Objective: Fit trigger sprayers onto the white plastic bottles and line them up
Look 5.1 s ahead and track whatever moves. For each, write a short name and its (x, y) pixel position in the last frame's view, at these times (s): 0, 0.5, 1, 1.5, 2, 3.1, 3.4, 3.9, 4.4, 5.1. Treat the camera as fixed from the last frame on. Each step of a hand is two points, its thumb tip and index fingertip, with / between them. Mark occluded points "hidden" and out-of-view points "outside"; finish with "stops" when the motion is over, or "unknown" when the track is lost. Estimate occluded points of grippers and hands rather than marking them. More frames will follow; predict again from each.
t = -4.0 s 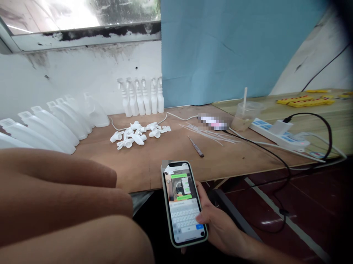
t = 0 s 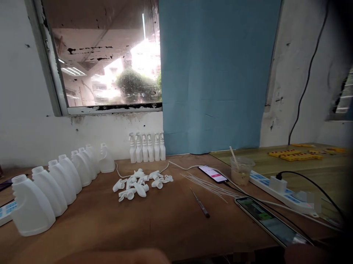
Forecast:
white trigger sprayer: hidden hidden hidden (162, 180) (167, 192) (164, 194) (166, 194) stops
thin clear dip tube: hidden hidden hidden hidden hidden hidden hidden hidden (199, 155) (172, 156)

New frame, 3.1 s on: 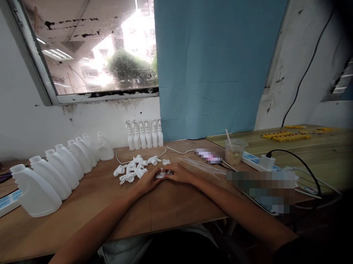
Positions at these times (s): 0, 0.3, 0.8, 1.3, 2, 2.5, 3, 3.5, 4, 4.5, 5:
white plastic bottle: (104, 149) (104, 149) (104, 149) (104, 149) (104, 149) (104, 149) (104, 149) (104, 149) (108, 148) (110, 145) (112, 161)
white trigger sprayer: (162, 175) (164, 175) (165, 174) (165, 175) (165, 175) (165, 176) (163, 175) (161, 162) (175, 148) (180, 145) (188, 142)
thin clear dip tube: hidden hidden hidden (195, 139) (169, 140) (168, 140) (157, 154) (151, 152) (165, 138) (167, 135) (171, 143)
left hand: (163, 179)/(162, 173) (162, 179)/(163, 173) (161, 180)/(163, 171) (160, 180)/(164, 172) (162, 180)/(165, 171) (161, 180)/(165, 170) (162, 180)/(164, 171) (162, 169)/(160, 160) (117, 140)/(110, 136) (115, 138)/(110, 131) (130, 160)/(133, 149)
right hand: (165, 177)/(162, 173) (166, 170)/(163, 166) (198, 162)/(196, 161) (196, 138)/(192, 134) (163, 161)/(164, 166) (163, 161)/(165, 166) (162, 169)/(166, 171) (164, 168)/(165, 163) (175, 151)/(181, 151) (179, 147)/(184, 147) (190, 139)/(192, 140)

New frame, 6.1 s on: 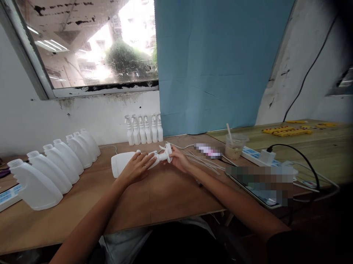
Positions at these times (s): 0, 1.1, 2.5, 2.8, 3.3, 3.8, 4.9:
white plastic bottle: (131, 163) (133, 166) (134, 167) (134, 167) (134, 166) (139, 162) (153, 162)
white trigger sprayer: (166, 153) (169, 156) (170, 156) (170, 156) (171, 155) (173, 150) (182, 145)
left hand: (148, 168)/(155, 158) (151, 171)/(160, 162) (151, 172)/(160, 163) (152, 173)/(160, 162) (151, 169)/(160, 162) (153, 168)/(158, 154) (155, 171)/(153, 153)

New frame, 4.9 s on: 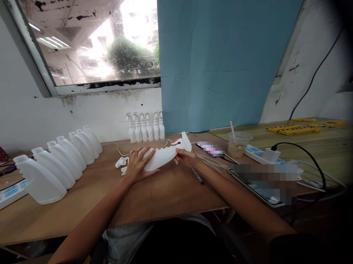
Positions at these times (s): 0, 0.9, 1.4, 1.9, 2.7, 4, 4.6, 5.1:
white plastic bottle: (154, 159) (148, 150) (118, 133) (122, 133) (126, 132) stops
white trigger sprayer: (184, 142) (175, 126) (106, 115) (113, 116) (124, 117) stops
left hand: (157, 168)/(154, 150) (141, 145)/(142, 142) (121, 136)/(113, 133) unknown
right hand: (176, 149)/(172, 143) (180, 141)/(178, 129) (181, 149)/(180, 142) (182, 159)/(177, 157) (175, 163)/(174, 163) (254, 173)/(240, 168) (251, 175)/(239, 174) (256, 174)/(243, 173)

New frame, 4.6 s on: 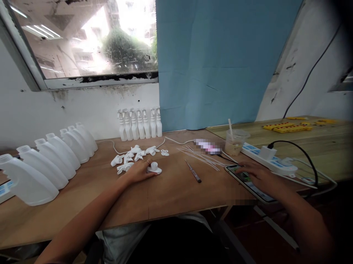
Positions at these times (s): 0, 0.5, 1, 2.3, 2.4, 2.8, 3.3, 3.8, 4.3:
thin clear dip tube: hidden hidden hidden (185, 137) (182, 136) (162, 127) (155, 130) (155, 130) (154, 132)
right hand: (247, 173)/(236, 172) (252, 171)/(240, 170) (250, 172)/(239, 170) (202, 148)/(200, 150) unknown

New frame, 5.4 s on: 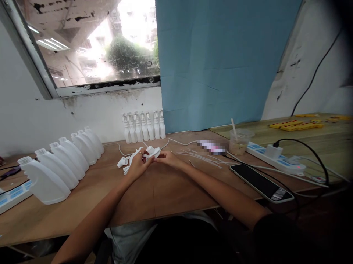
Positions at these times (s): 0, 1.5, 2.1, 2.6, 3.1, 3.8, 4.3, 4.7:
white trigger sprayer: (152, 153) (189, 129) (194, 131) (191, 133) (198, 131) (171, 146) (174, 150) (173, 149)
thin clear dip tube: hidden (174, 128) (178, 134) (174, 137) (179, 136) hidden hidden hidden
white plastic bottle: (46, 182) (71, 143) (130, 149) (133, 151) (132, 150) (144, 157) stops
left hand: (153, 158)/(149, 155) (99, 152)/(77, 133) (131, 156)/(132, 143) (134, 158)/(135, 144) (133, 157)/(134, 144) (144, 165)/(150, 151) stops
right hand: (154, 161)/(151, 157) (189, 130)/(190, 130) (193, 133)/(194, 132) (190, 135)/(191, 134) (197, 132)/(199, 133) (169, 152)/(169, 147) (168, 155)/(170, 148) (168, 151)/(171, 147)

